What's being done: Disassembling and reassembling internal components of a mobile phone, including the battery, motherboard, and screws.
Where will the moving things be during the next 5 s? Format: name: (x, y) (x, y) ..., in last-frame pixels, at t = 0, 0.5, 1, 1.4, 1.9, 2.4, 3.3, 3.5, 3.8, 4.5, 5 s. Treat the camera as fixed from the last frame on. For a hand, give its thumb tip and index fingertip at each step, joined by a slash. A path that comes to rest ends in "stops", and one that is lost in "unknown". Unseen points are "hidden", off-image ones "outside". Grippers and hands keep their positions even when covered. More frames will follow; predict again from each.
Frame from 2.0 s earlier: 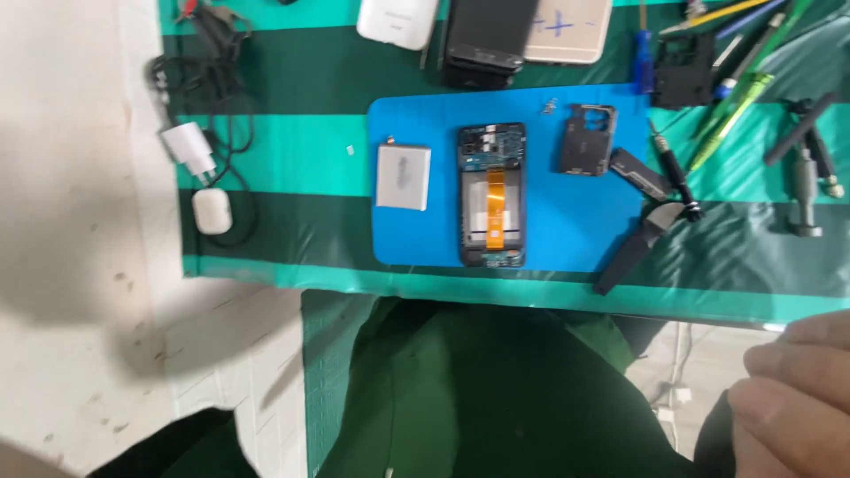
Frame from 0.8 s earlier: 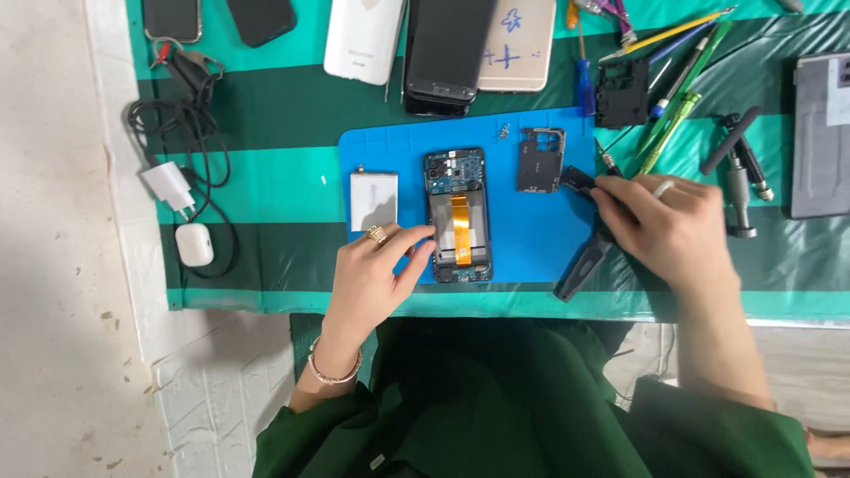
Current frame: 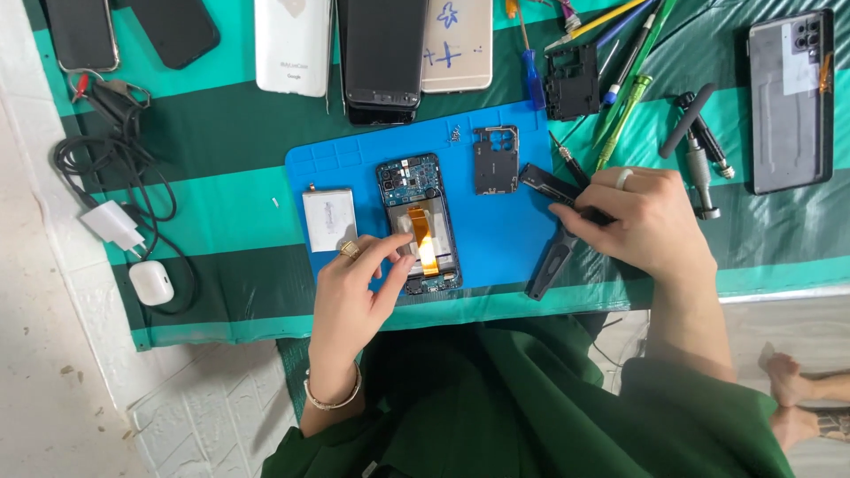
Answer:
small black speaker cover: (549, 185) (549, 185) (549, 185) (541, 197) (521, 246) (415, 291) (425, 286) (429, 284) (431, 284) (441, 281) (441, 279)
left hand: (410, 265)/(410, 243) outside outside (373, 301)/(380, 288) (375, 301)/(375, 287) (389, 303)/(384, 292) (396, 299)/(395, 296) (394, 306)/(399, 300) (397, 311)/(404, 302) (438, 322)/(440, 289) (457, 322)/(453, 288)
right hand: (557, 205)/(586, 215) (594, 187)/(595, 194) (577, 195)/(586, 192) (532, 204)/(540, 181) (501, 254)/(507, 243) (414, 295)/(417, 302) (436, 299)/(432, 300) (439, 298)/(436, 297) (440, 303)/(436, 297) (461, 294)/(453, 284) (492, 283)/(481, 276)

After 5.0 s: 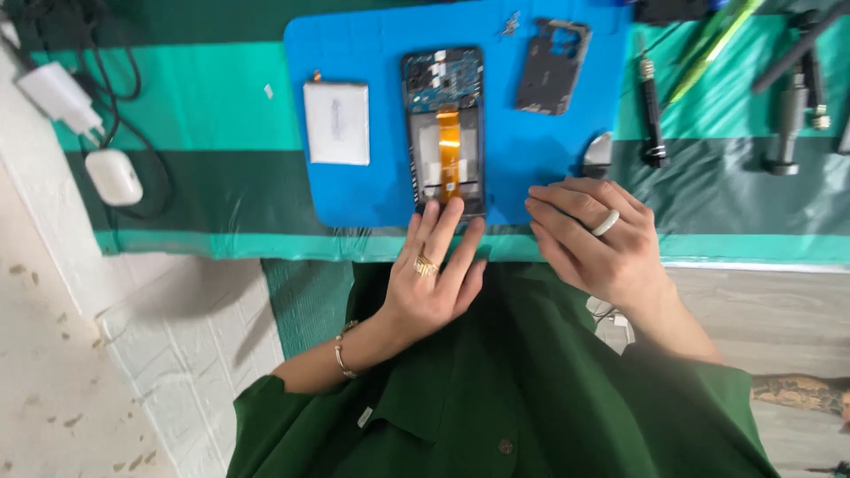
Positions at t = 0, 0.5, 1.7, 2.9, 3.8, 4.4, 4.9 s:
small black speaker cover: (460, 210) (458, 192) (452, 218) stops
black precision screwdriver: (651, 109) (673, 128) (697, 135) (563, 239) (563, 251) (539, 245) (514, 222)
tiny screw: hidden hidden hidden (478, 192) (488, 231) (480, 221) (479, 209)
left hand: (483, 260)/(483, 221) (501, 254)/(489, 201) (492, 25)/(485, 26) (469, 196)/(479, 174) (476, 232)/(484, 223) (474, 220)/(471, 221) (473, 206)/(470, 205)
right hand: (538, 220)/(525, 210) (657, 130)/(672, 119) (704, 145)/(711, 137) (548, 250)/(553, 210) (557, 260)/(555, 225) (528, 258)/(524, 224) (512, 237)/(520, 211)

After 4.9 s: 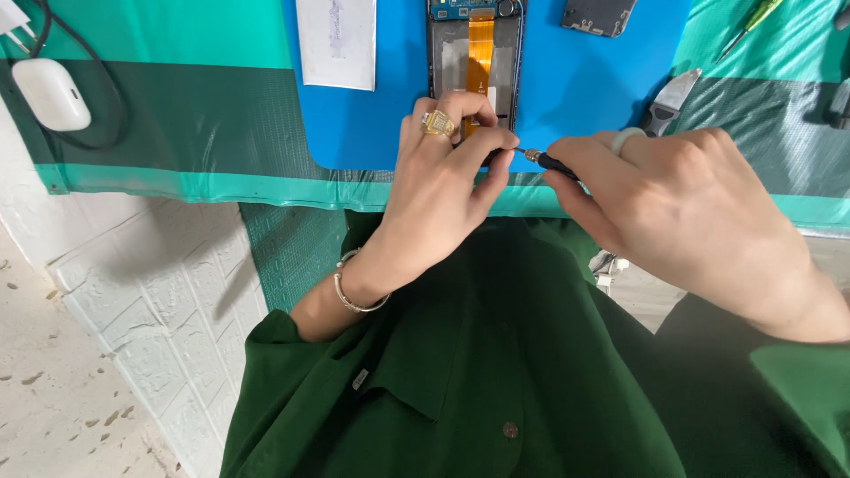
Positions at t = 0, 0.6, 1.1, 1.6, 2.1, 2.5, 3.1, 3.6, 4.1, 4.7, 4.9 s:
black precision screwdriver: (558, 166) (546, 158) (530, 154) (514, 147) (514, 150) (513, 153) (513, 156) (513, 158) (519, 158) (511, 158) (512, 157)
left hand: (508, 144)/(506, 143) (499, 146)/(508, 141) (501, 152)/(498, 139) (497, 165)/(491, 134) (494, 163)/(487, 140) stops
right hand: (554, 183)/(566, 152) (549, 173)/(591, 171) (537, 165)/(597, 180) (551, 154)/(575, 162) (530, 171)/(549, 150) (531, 165)/(558, 152) (523, 160)/(571, 161) (546, 160)/(574, 170) (576, 158)/(571, 163) (545, 173)/(568, 171) (539, 176)/(559, 169)

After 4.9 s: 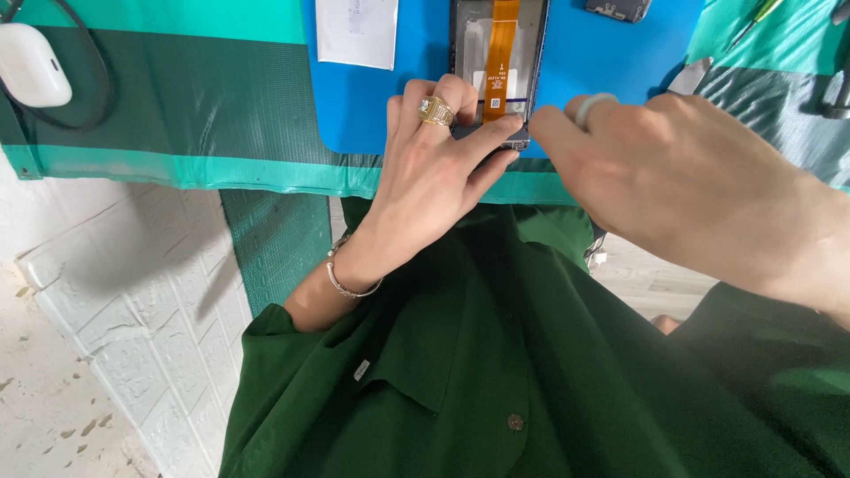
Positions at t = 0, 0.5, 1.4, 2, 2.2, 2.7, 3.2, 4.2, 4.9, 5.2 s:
opened phone with orange flex cable: (498, 42) (496, 38) (513, 30) stops
black precision screwdriver: (540, 135) (543, 133) (655, 143) (784, 126) (780, 110) (725, 94) (676, 130) (612, 189) (610, 210) (617, 216)
tiny screw: hidden hidden hidden hidden hidden hidden (565, 100) (521, 158) (526, 186) (537, 195)
left hand: (514, 144)/(515, 121) (514, 144)/(514, 119) outside outside outside outside (547, 103)/(562, 95) (517, 166)/(511, 160) (533, 190)/(520, 180) (540, 200)/(534, 186)
right hand: (566, 155)/(588, 146) (548, 149)/(598, 142) (649, 151)/(680, 142) (765, 117)/(744, 101) (766, 99)/(746, 84) (732, 78)/(699, 81) (691, 119)/(662, 110) (625, 189)/(600, 166) (622, 209)/(615, 189) (632, 213)/(624, 195)

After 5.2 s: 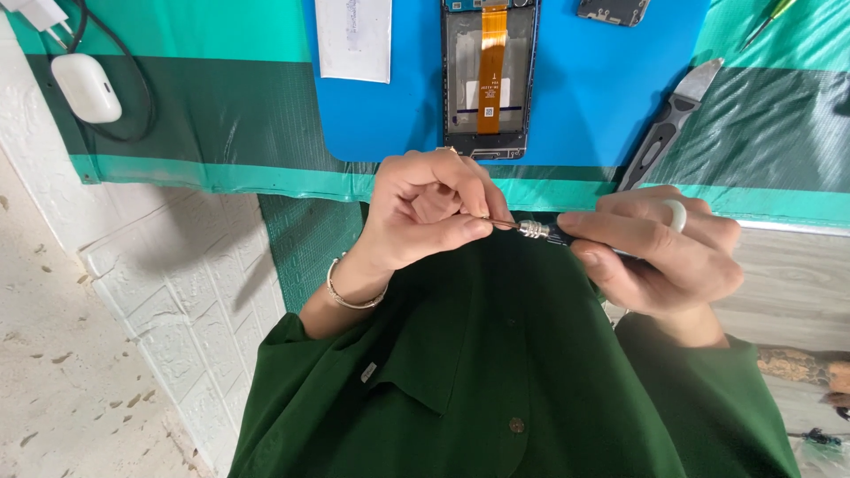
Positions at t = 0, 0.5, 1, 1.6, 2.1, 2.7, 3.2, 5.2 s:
black precision screwdriver: (571, 239) (576, 238) (587, 225) (588, 188) (584, 183) (566, 184) (546, 183) hidden
tiny screw: (485, 219) (492, 222) (502, 211) (522, 159) (521, 157) (513, 158) (511, 166) hidden
left hand: (490, 223)/(480, 211) (498, 225)/(491, 218) (502, 215)/(495, 212) (514, 155)/(512, 159) (518, 158)/(513, 153) (512, 163)/(504, 156) (512, 170)/(504, 162) unknown
right hand: (583, 237)/(579, 219) (587, 242)/(579, 219) (581, 230)/(574, 209) (569, 194)/(576, 170) (563, 191)/(564, 163) (548, 191)/(563, 171) (542, 186)/(559, 177) (517, 209)/(490, 189)

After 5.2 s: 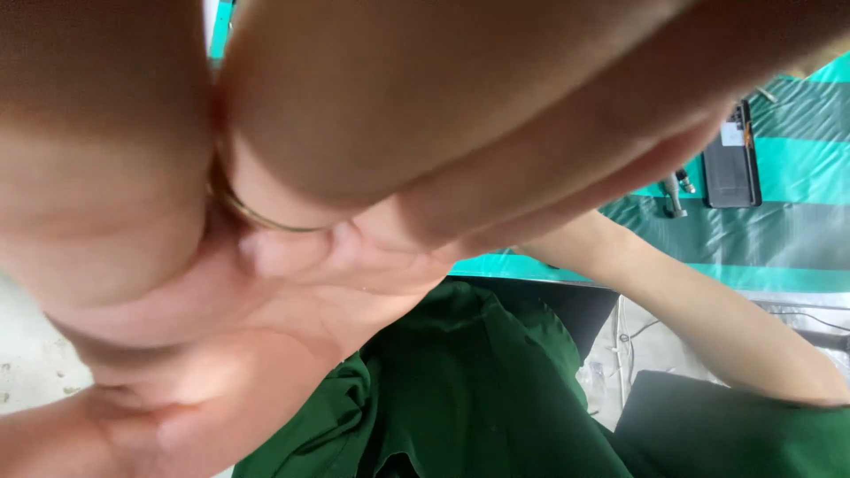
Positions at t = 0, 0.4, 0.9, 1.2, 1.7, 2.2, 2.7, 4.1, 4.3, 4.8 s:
opened phone with orange flex cable: hidden (441, 207) (453, 187) (451, 187) (452, 186) (456, 182) (465, 175) (469, 185) stops
black precision screwdriver: hidden hidden hidden hidden (486, 231) (488, 227) hidden (512, 222) (517, 220) (576, 189)
right hand: (485, 223)/(469, 207) (474, 239)/(496, 224) (492, 242)/(494, 231) (493, 239)/(498, 225) (490, 239)/(494, 222) (495, 231)/(496, 222) (494, 222)/(514, 209) (516, 225)/(532, 222) (515, 224)/(534, 222) (561, 193)/(561, 184)

